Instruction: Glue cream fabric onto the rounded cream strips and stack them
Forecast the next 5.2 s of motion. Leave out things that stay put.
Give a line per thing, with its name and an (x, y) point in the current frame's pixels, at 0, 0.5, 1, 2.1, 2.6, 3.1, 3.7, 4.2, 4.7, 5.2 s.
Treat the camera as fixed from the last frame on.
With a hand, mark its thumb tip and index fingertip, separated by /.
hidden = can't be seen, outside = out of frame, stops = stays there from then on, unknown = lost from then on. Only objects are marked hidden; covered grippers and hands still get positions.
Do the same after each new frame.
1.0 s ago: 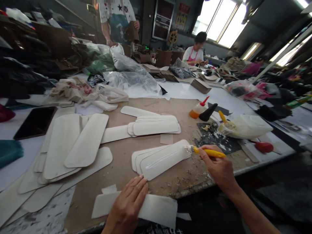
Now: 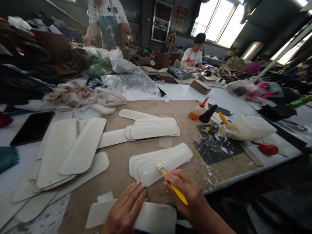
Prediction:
yellow-handled glue brush: (173, 185) (179, 178) (204, 155) (182, 169) (204, 157) (198, 165) (166, 180) (178, 172) (163, 200) (158, 161)
bunch of cream fabric strips: (139, 216) (138, 216) (140, 216) (139, 218) (142, 214) (125, 197) (143, 204) (144, 209) (122, 221) (154, 226)
cream fabric strip: hidden hidden hidden hidden hidden hidden hidden (162, 178) (159, 215) (159, 184)
left hand: (136, 205)/(146, 193) (134, 203)/(145, 192) (134, 205)/(145, 194) (136, 206)/(145, 194) (133, 205)/(145, 194) (139, 182)/(144, 184) (162, 201)/(161, 216) (160, 221)/(165, 220) (145, 216)/(143, 212) (144, 212)/(148, 208)
right hand: (171, 184)/(163, 182) (173, 178)/(168, 178) (200, 153)/(199, 154) (180, 167)/(177, 168) (200, 154)/(197, 155) (193, 162)/(186, 168) (148, 194)/(157, 194) (163, 173)/(165, 176) (155, 209)/(165, 215) (154, 168)/(159, 170)

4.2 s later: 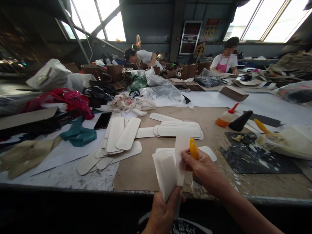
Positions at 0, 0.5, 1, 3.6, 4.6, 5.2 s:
yellow-handled glue brush: (195, 155) (182, 178) (180, 155) (218, 152) (224, 153) (222, 159)
bunch of cream fabric strips: (167, 179) (151, 182) (173, 199) (177, 191) (146, 174) (143, 174)
rounded cream strip: (204, 155) (204, 155) (204, 155) (204, 155) (186, 153) (181, 156)
cream fabric strip: (182, 159) (179, 191) (182, 175) (183, 164) stops
left hand: (179, 187)/(183, 195) (168, 181)/(165, 185) (166, 185)/(170, 186) (166, 180)/(168, 178) (148, 162)/(152, 160) (155, 161)/(154, 162)
right hand: (182, 151)/(184, 158) (175, 182)/(182, 190) (175, 159)/(180, 162) (216, 151)/(216, 155) (208, 149)/(216, 155) (206, 152)/(212, 158)

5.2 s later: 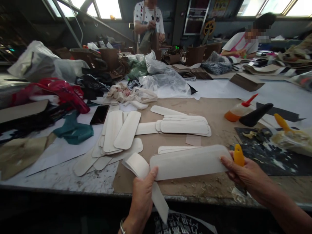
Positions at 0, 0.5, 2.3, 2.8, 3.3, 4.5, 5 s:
yellow-handled glue brush: (239, 166) (240, 172) outside (288, 137) (249, 162) (189, 176) (189, 177)
bunch of cream fabric strips: (145, 179) (142, 178) hidden (169, 189) (165, 197) (165, 198) (163, 199)
rounded cream strip: (190, 162) (188, 165) (184, 125) stops
cream fabric strip: (190, 163) (188, 166) (184, 125) stops
left hand: (158, 166)/(157, 164) (154, 167)/(152, 164) (194, 154)/(198, 148) (160, 181)/(171, 171) (159, 186)/(169, 179) (158, 192)/(167, 184) (157, 190)/(167, 184)
right hand: (219, 156)/(224, 161) (218, 160)/(224, 165) outside (287, 133)/(284, 138) (248, 156)/(240, 157) (181, 180)/(176, 175) (188, 178)/(184, 176)

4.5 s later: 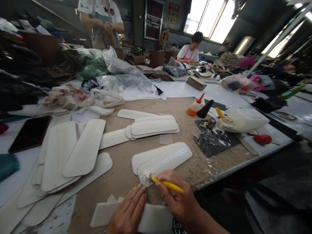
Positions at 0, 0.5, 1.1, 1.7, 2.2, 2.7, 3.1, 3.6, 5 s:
yellow-handled glue brush: (163, 183) (163, 184) (184, 173) (163, 179) (172, 181) (168, 207) (157, 169) (155, 163) (184, 145)
bunch of cream fabric strips: (144, 216) (141, 221) (141, 219) (139, 204) (132, 210) (122, 220) (117, 205) (155, 218) hidden
cream fabric strip: hidden hidden hidden hidden (152, 182) (162, 222) (161, 182) (162, 172) (160, 166)
left hand: (134, 215)/(144, 199) (133, 213)/(144, 199) (134, 213)/(143, 197) (157, 196)/(164, 213) (157, 210)/(154, 202) (145, 214)/(140, 217) (133, 205)/(133, 198) (142, 203)/(145, 202) unknown
right hand: (157, 190)/(151, 188) (163, 185)/(159, 185) (183, 171)/(180, 170) (144, 192)/(152, 188) (159, 181)/(161, 188) (167, 213)/(172, 220) (154, 173)/(159, 176) (155, 166)/(157, 167) (181, 147)/(182, 148)

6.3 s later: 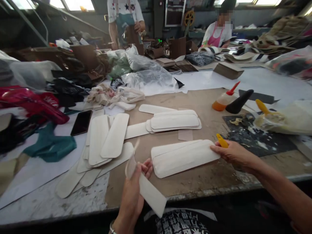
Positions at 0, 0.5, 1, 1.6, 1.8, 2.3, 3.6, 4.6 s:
yellow-handled glue brush: (224, 144) (247, 147) (238, 161) (240, 168) (241, 167) (236, 165) (219, 130) (208, 133)
bunch of cream fabric strips: (143, 184) (136, 178) (129, 181) (132, 177) (134, 176) (135, 177) (137, 149) (127, 163)
rounded cream strip: (186, 159) (193, 155) (184, 165) (183, 167) (187, 164) (183, 163) (178, 138) (170, 128)
cream fabric strip: (186, 160) (193, 155) (186, 164) (182, 167) (187, 164) (183, 164) (178, 139) (170, 128)
left hand: (142, 162)/(145, 168) (147, 168)/(150, 170) (145, 171)/(143, 180) (143, 167)/(142, 185) (144, 166)/(142, 183) (148, 168)/(144, 186) (147, 144)/(148, 144) (143, 158)/(139, 169)
right hand: (210, 144)/(217, 150) (223, 140)/(228, 145) (218, 152)/(224, 159) (223, 154)/(222, 161) (221, 154)/(221, 161) (219, 153)/(220, 160) (202, 128)/(207, 134) (199, 132)/(205, 142)

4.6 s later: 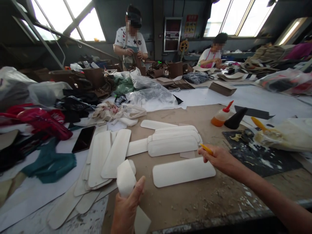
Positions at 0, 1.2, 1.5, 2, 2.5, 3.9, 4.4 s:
yellow-handled glue brush: (209, 151) (177, 175) (203, 170) (222, 166) (209, 187) (225, 175) (205, 182)
bunch of cream fabric strips: (128, 185) (161, 225) (159, 222) (158, 221) hidden (160, 223) (145, 203)
left hand: (145, 179)/(140, 193) (157, 211)/(163, 203) (155, 208)/(162, 201) (154, 211)/(161, 202) unknown
right hand: (199, 150)/(206, 160) (174, 170)/(175, 173) (197, 166)/(199, 168) (215, 164)/(214, 166) (202, 186)/(198, 183) (216, 173)/(214, 173) (194, 179)/(197, 190)

